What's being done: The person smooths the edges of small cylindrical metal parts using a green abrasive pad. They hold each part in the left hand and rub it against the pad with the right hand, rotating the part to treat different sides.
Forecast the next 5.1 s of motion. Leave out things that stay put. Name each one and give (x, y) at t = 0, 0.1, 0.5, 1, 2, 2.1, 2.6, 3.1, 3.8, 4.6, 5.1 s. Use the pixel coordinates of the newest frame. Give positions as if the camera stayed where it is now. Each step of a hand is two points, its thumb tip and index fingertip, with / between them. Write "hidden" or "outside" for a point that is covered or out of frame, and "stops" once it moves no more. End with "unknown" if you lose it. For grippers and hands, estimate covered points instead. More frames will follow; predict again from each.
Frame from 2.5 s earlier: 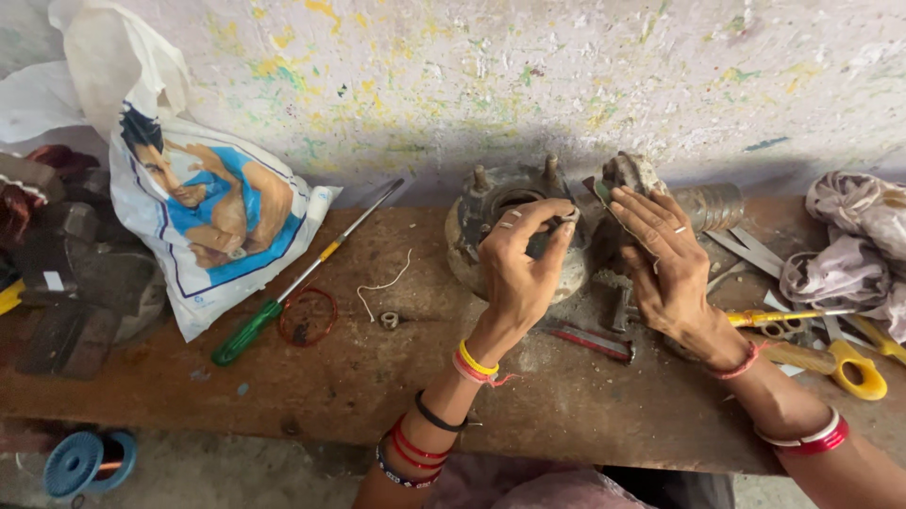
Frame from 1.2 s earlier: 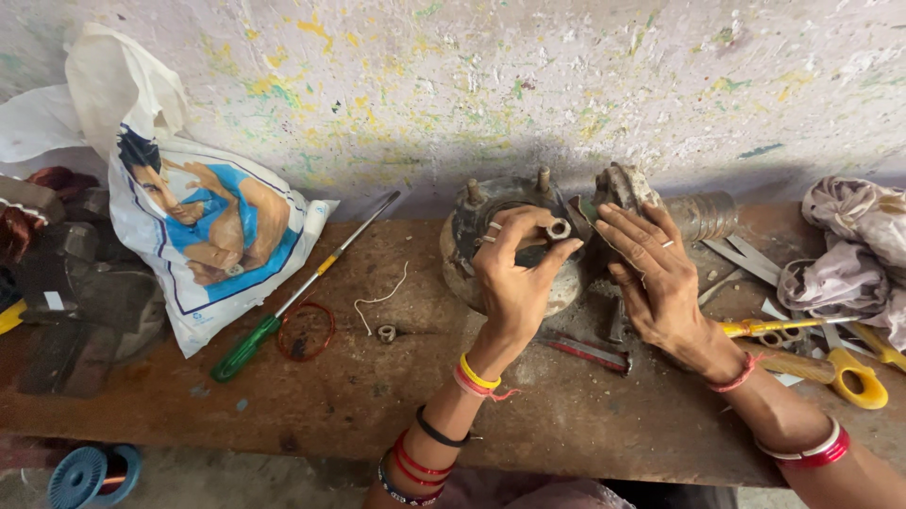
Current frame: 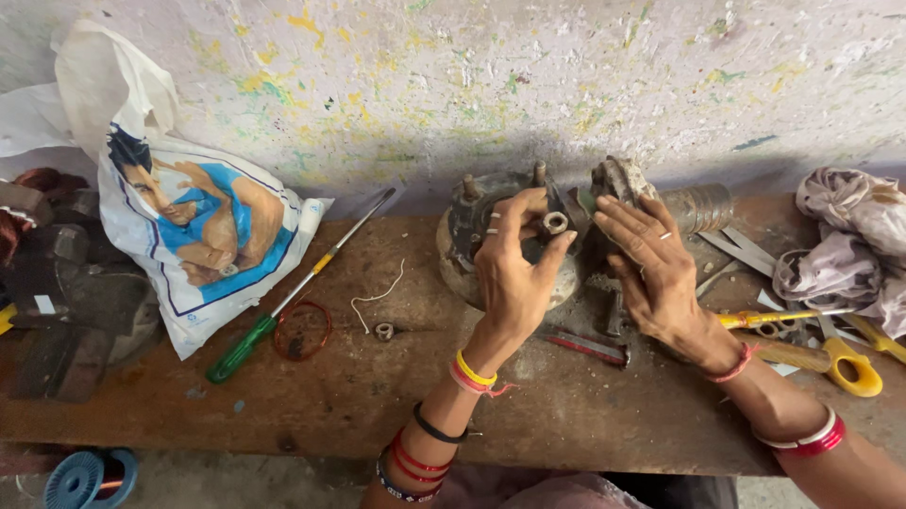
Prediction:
green-backed abrasive pad: (590, 212) (592, 204) (543, 220) (540, 207) (540, 235) (540, 220) (586, 207) (583, 238) (599, 188) (612, 206) (613, 209)
left hand: (567, 233)/(539, 189) (565, 233)/(534, 187) (550, 230)/(509, 174) (553, 234)/(511, 176) (551, 233)/(510, 175) (555, 232)/(513, 176) (558, 229)/(550, 212) (552, 227)/(546, 211) (579, 234)/(551, 203) (579, 225)/(543, 191) (574, 230)/(552, 183)
right hand: (613, 255)/(603, 214) (608, 251)/(598, 210) (561, 258)/(539, 216) (561, 253)/(542, 214) (561, 257)/(540, 224) (562, 250)/(544, 215) (598, 234)/(588, 198) (581, 245)/(571, 206) (616, 205)/(597, 191) (624, 222)/(616, 192) (626, 226)/(612, 200)

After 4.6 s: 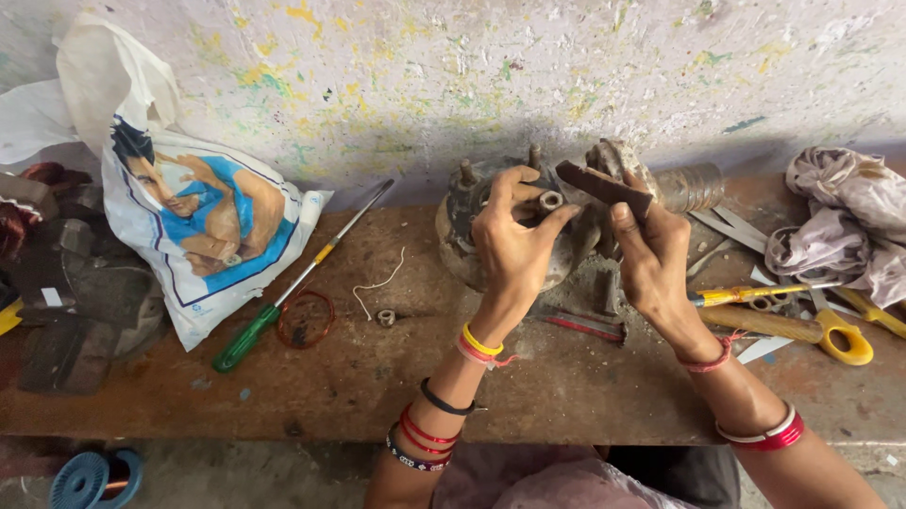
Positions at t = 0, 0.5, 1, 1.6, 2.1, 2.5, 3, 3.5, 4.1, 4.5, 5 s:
green-backed abrasive pad: (603, 188) (604, 191) (605, 190) (551, 197) (542, 200) (541, 200) (544, 208) (708, 150) (677, 176) (710, 168) (713, 168)
left hand: (572, 207)/(537, 175) (567, 212)/(545, 167) (572, 205)/(537, 174) (552, 218)/(509, 157) (546, 211)/(496, 153) (544, 216)/(497, 155) (545, 208)/(500, 150) (583, 215)/(527, 161) (570, 212)/(551, 164) (561, 209)/(547, 173) (569, 206)/(534, 186)
right hand: (616, 203)/(607, 175) (617, 206)/(603, 182) (617, 206)/(603, 183) (562, 236)/(547, 195) (566, 232)/(533, 197) (556, 238)/(534, 201) (556, 241)/(534, 199) (713, 166)/(695, 149) (688, 195)/(695, 170) (722, 187)/(716, 171) (722, 186)/(716, 172)

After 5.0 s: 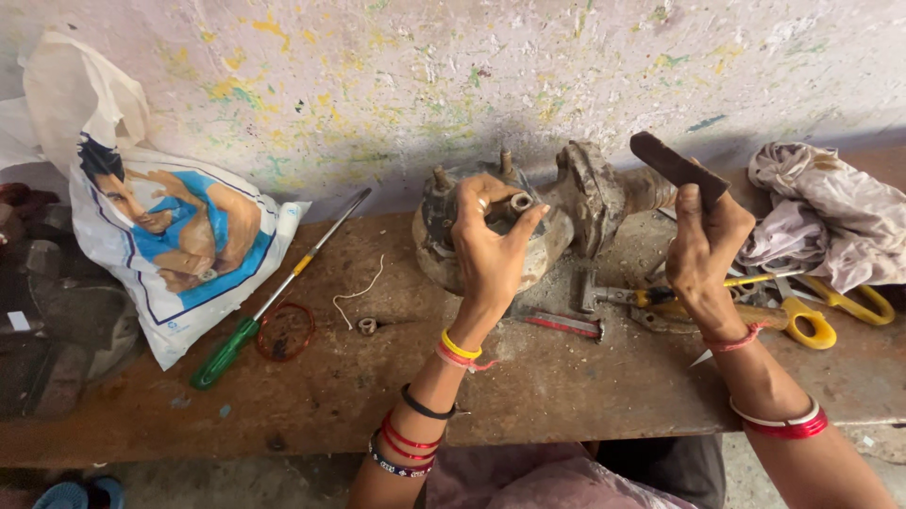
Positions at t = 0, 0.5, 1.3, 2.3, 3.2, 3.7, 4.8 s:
green-backed abrasive pad: (678, 165) (673, 170) (662, 179) (658, 179) stops
left hand: (540, 206)/(505, 187) (536, 207)/(503, 186) (532, 207)/(507, 176) (529, 199)/(516, 173) (540, 210)/(521, 191) (530, 209)/(531, 189) (530, 209)/(523, 193)
right hand: (686, 182)/(681, 169) (682, 185)/(673, 180) (671, 196)/(671, 173) (668, 196)/(661, 178) (668, 198)/(659, 191) stops

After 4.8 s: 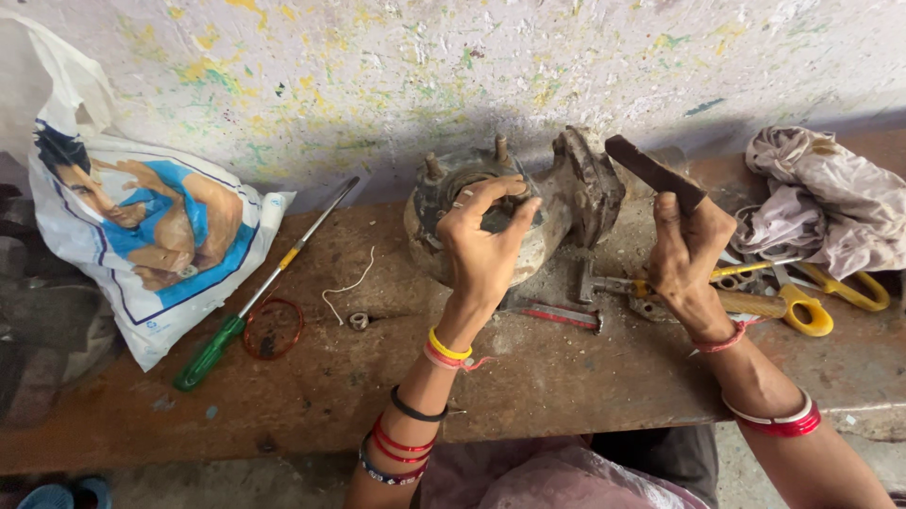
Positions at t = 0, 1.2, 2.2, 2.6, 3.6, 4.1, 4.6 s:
green-backed abrasive pad: (654, 171) (651, 176) (514, 183) (506, 191) (548, 202) (525, 175) (540, 193)
left hand: (527, 203)/(519, 186) (533, 200)/(507, 178) (513, 203)/(458, 142) (514, 207)/(456, 143) (517, 204)/(510, 183) stops
right hand: (667, 191)/(656, 183) (664, 193)/(655, 177) (542, 214)/(507, 192) (533, 232)/(502, 206) (549, 212)/(539, 180) (547, 210)/(533, 194) (546, 204)/(531, 179)

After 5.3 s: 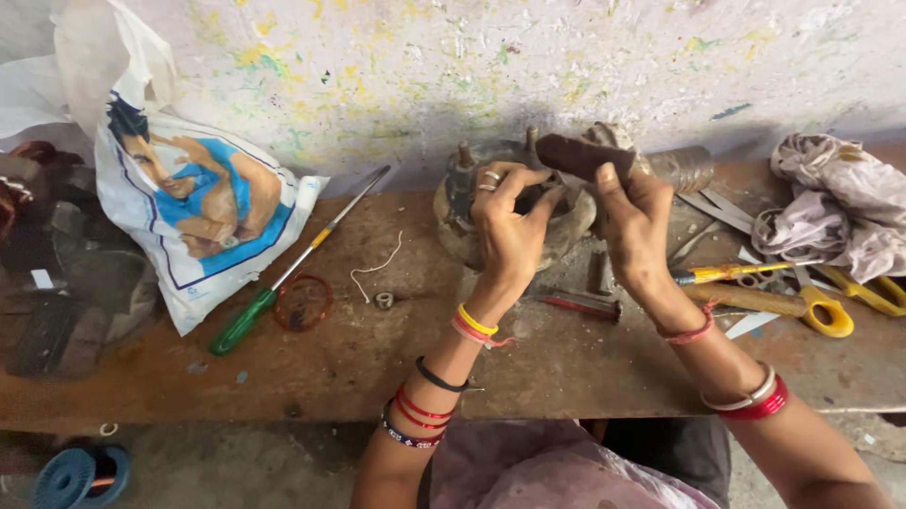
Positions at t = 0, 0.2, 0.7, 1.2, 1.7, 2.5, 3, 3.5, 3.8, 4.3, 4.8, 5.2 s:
green-backed abrasive pad: (583, 157) (573, 168) (561, 164) (575, 190) (562, 163) (565, 167) (571, 147) (626, 131) (572, 163) (541, 161) (561, 175) (535, 168)
left hand: (555, 190)/(541, 172) (547, 188)/(539, 162) (550, 188)/(547, 175) (548, 186)/(544, 172) (549, 188)/(544, 175) (550, 190)/(538, 174) (563, 192)/(538, 171) (564, 187)/(548, 175) (560, 191)/(540, 158) (551, 189)/(518, 148) (549, 190)/(516, 145) (543, 196)/(503, 134)
right hand: (600, 173)/(579, 170) (583, 182)/(567, 165) (579, 185)/(562, 177) (577, 189)/(564, 176) (576, 183)/(562, 193) (576, 186)/(566, 181) (592, 168)/(579, 174) (640, 148)/(628, 133) (599, 177)/(591, 145) (573, 197)/(559, 167) (575, 210)/(561, 177) (553, 212)/(533, 178)

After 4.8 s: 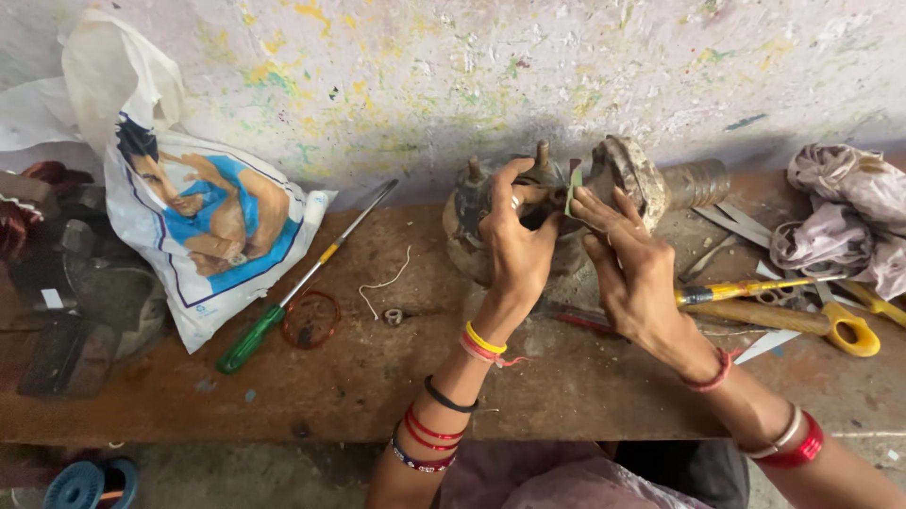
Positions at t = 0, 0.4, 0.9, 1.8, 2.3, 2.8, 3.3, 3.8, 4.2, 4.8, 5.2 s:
green-backed abrasive pad: (575, 192) (547, 185) (554, 177) (642, 184) (640, 303) (650, 303) stops
left hand: (561, 205)/(527, 161) (555, 211)/(513, 150) (561, 206)/(502, 140) (569, 210)/(521, 142) (549, 202)/(526, 154) (523, 201)/(509, 149) (531, 200)/(508, 147) stops
right hand: (588, 227)/(574, 194) (566, 229)/(545, 195) (574, 221)/(548, 205) (655, 194)/(639, 174) (653, 331)/(636, 289) (550, 210)/(560, 186) (563, 218)/(546, 199) (565, 198)/(567, 189) (552, 210)/(563, 181) (564, 202)/(558, 191) (553, 204)/(554, 189)

